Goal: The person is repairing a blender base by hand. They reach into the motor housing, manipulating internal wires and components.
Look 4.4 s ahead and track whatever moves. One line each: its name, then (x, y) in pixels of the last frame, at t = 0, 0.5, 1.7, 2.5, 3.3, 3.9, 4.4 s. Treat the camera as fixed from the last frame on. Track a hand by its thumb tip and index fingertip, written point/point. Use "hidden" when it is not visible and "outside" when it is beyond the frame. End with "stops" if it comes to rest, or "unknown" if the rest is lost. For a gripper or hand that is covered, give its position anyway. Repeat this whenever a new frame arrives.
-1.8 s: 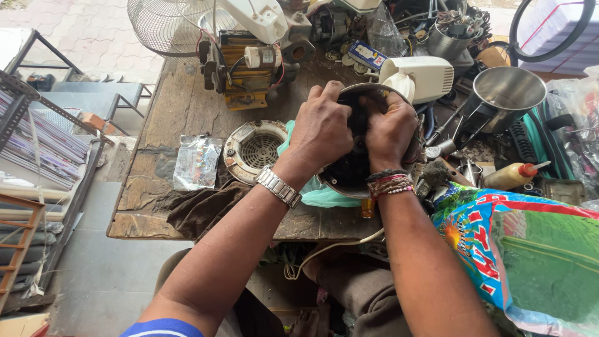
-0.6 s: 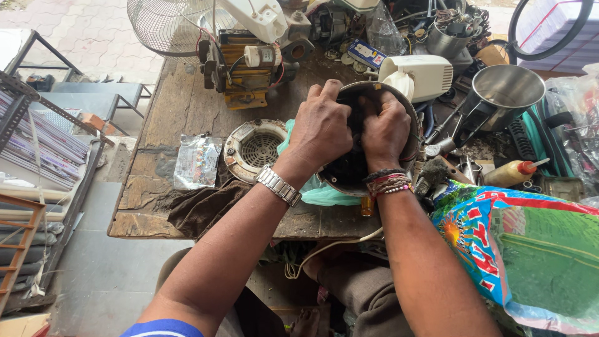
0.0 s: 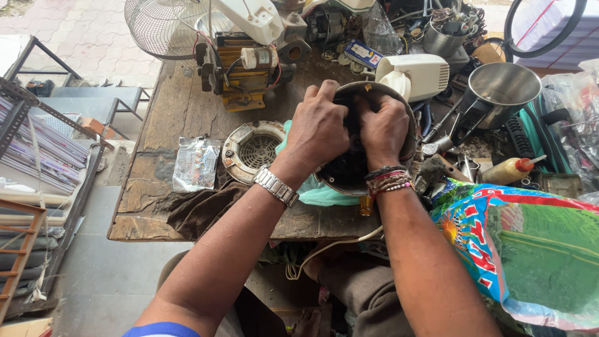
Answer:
right hand: (358, 96)/(365, 94) (359, 97)/(364, 97) (371, 115)/(360, 104) (364, 115)/(365, 98) (366, 119)/(360, 106) (368, 107)/(369, 95) (362, 105)/(365, 94)

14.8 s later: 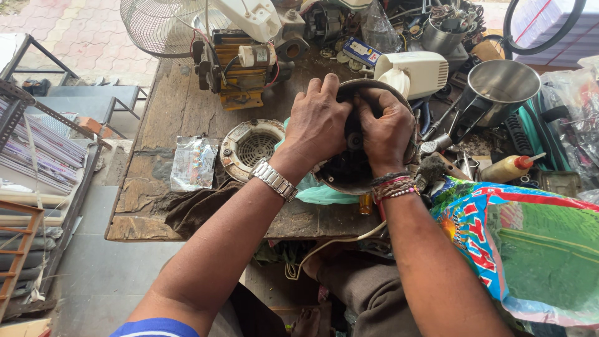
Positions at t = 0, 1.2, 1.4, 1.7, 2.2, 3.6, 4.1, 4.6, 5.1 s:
left hand: (344, 130)/(341, 115) (340, 131)/(340, 118) (345, 126)/(346, 104) (354, 107)/(345, 106) (352, 136)/(361, 109) (354, 136)/(348, 86) (355, 134)/(343, 86) stops
right hand: (358, 99)/(362, 92) (360, 98)/(364, 94) (359, 98)/(364, 89) (362, 98)/(366, 92) (366, 97)/(368, 91) (361, 101)/(362, 95) (366, 99)/(369, 92) (369, 112)/(362, 101) (369, 117)/(361, 104)

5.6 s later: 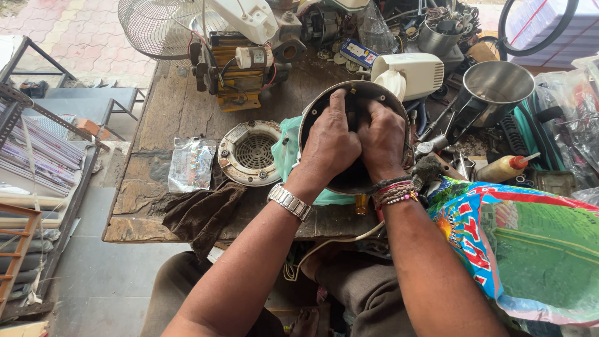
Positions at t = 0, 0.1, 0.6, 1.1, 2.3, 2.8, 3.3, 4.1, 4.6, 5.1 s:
right hand: (366, 115)/(362, 105) (365, 117)/(359, 103) (363, 118)/(355, 106) (362, 122)/(354, 109) (353, 100)/(358, 91) (356, 100)/(359, 92) (357, 104)/(358, 90) (356, 104)/(355, 96) stops

